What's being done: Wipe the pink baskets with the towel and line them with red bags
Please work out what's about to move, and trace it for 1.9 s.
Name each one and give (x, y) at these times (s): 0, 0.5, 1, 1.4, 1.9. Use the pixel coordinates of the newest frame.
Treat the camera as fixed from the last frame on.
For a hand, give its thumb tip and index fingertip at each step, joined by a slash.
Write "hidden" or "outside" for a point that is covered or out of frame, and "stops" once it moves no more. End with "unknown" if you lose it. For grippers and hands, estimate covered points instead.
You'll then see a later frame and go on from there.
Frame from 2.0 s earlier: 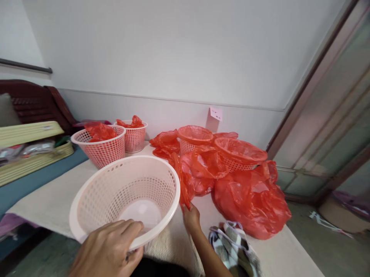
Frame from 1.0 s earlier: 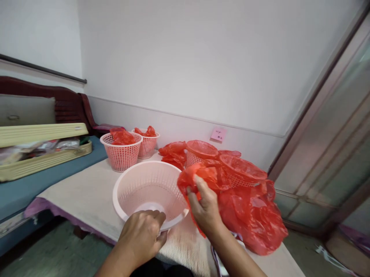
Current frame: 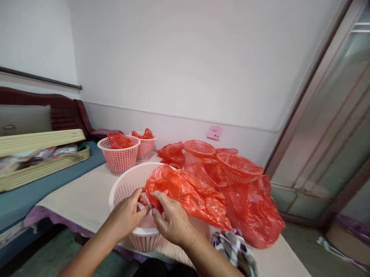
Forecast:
red plastic bag: (186, 195) (182, 195) (176, 191) stops
left hand: (148, 202)/(148, 196) (139, 202)/(144, 204) (134, 196)/(136, 196) (132, 189)/(134, 189) (135, 189)/(137, 191)
right hand: (156, 210)/(150, 196) (156, 215)/(150, 197) (153, 216)/(147, 208) (175, 213)/(167, 202) (169, 213)/(161, 203)

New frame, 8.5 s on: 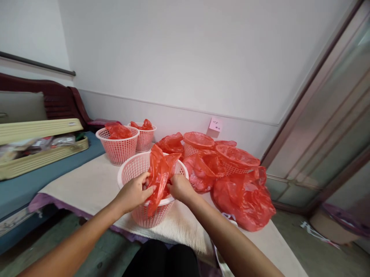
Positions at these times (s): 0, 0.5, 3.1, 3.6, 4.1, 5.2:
pale pink perforated basket: (149, 189) (149, 189) (126, 215) (122, 214) (129, 213) (125, 219)
red plastic bag: (161, 175) (161, 181) (131, 212) (128, 210) (131, 206) (124, 212)
left hand: (156, 183)/(153, 177) (143, 200)/(141, 203) unknown
right hand: (168, 185)/(170, 187) (182, 170)/(181, 169) (171, 183)/(165, 169) (167, 184)/(162, 169) (172, 183)/(166, 170) (173, 185)/(166, 172)

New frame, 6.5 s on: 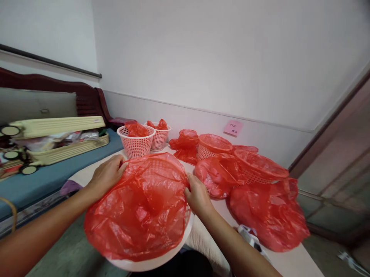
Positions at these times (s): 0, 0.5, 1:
pale pink perforated basket: (142, 217) (141, 221) (149, 227)
red plastic bag: (140, 206) (138, 214) (147, 211)
right hand: (189, 189)/(182, 174) (187, 190)/(181, 174) (195, 181)/(193, 180)

